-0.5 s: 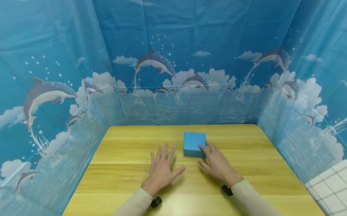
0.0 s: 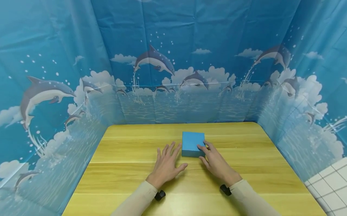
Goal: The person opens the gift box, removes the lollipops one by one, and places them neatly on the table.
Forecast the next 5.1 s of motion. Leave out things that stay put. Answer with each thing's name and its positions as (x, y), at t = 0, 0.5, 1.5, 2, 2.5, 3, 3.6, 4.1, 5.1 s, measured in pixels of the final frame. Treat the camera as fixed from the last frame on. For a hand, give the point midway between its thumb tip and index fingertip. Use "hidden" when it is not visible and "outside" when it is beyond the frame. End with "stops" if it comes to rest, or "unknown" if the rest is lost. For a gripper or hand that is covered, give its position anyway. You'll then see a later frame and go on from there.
blue gift box lid: (193, 142) (189, 147) (186, 153) (186, 155) (186, 160) stops
blue gift box base: (193, 154) (189, 159) (187, 165) (187, 166) (190, 169) (191, 162) stops
left hand: (189, 154) (189, 155) (186, 160) (185, 162) (185, 167) (185, 168) (184, 168) (184, 169) (184, 165)
right hand: (204, 151) (200, 155) (198, 161) (197, 165) (197, 170) (196, 171) (194, 160) (193, 162) (192, 162)

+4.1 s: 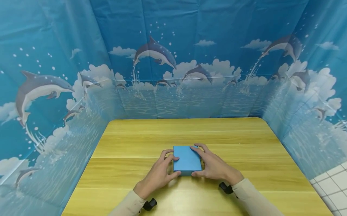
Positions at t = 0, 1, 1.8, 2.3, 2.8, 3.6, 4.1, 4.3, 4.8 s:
blue gift box lid: (187, 158) (187, 158) (187, 157) (187, 155) (187, 150) (180, 142) (176, 141) (175, 140) (171, 139)
left hand: (185, 166) (185, 162) (184, 161) (184, 158) (183, 154) (176, 146) (172, 142) (170, 141) (168, 138)
right hand: (195, 159) (194, 160) (195, 159) (196, 157) (196, 149) (195, 141) (190, 140) (189, 139) (186, 138)

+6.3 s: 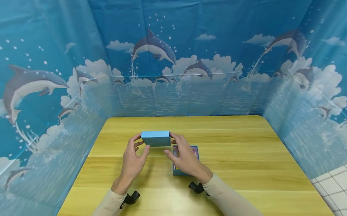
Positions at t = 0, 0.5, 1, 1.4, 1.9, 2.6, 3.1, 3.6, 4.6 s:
blue gift box lid: (156, 139) (149, 142) (146, 146) (147, 149) stops
left hand: (151, 140) (145, 144) (141, 150) (141, 154) (155, 153) (184, 155) (186, 157) stops
right hand: (172, 141) (165, 147) (158, 153) (157, 156) (163, 152) (184, 148) (185, 155) (183, 163) (183, 167)

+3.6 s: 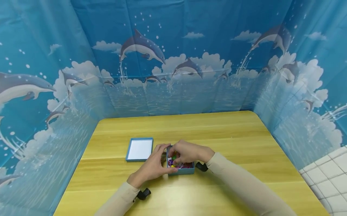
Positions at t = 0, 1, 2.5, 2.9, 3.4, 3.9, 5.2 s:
purple lollipop: (171, 161) hidden (174, 147) (181, 141) (192, 136) (198, 137) (201, 140)
right hand: (176, 162) (176, 165) (180, 147) (186, 142) (196, 137) (202, 138) (205, 141)

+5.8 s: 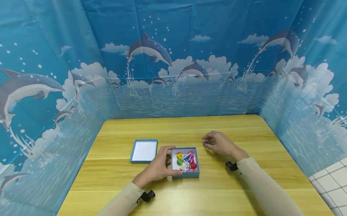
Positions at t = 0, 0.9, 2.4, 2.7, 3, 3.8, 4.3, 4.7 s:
right hand: (209, 142) (195, 147) (183, 164) (183, 166) (183, 166) (185, 166) (185, 164) (185, 162)

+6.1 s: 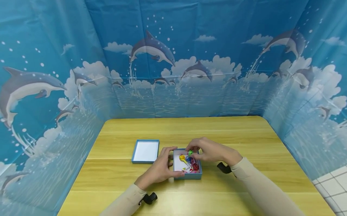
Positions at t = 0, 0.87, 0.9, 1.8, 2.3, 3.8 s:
green lollipop: (191, 154) (200, 150) (200, 150) (210, 151) stops
right hand: (194, 154) (203, 151) (203, 151) (214, 151) stops

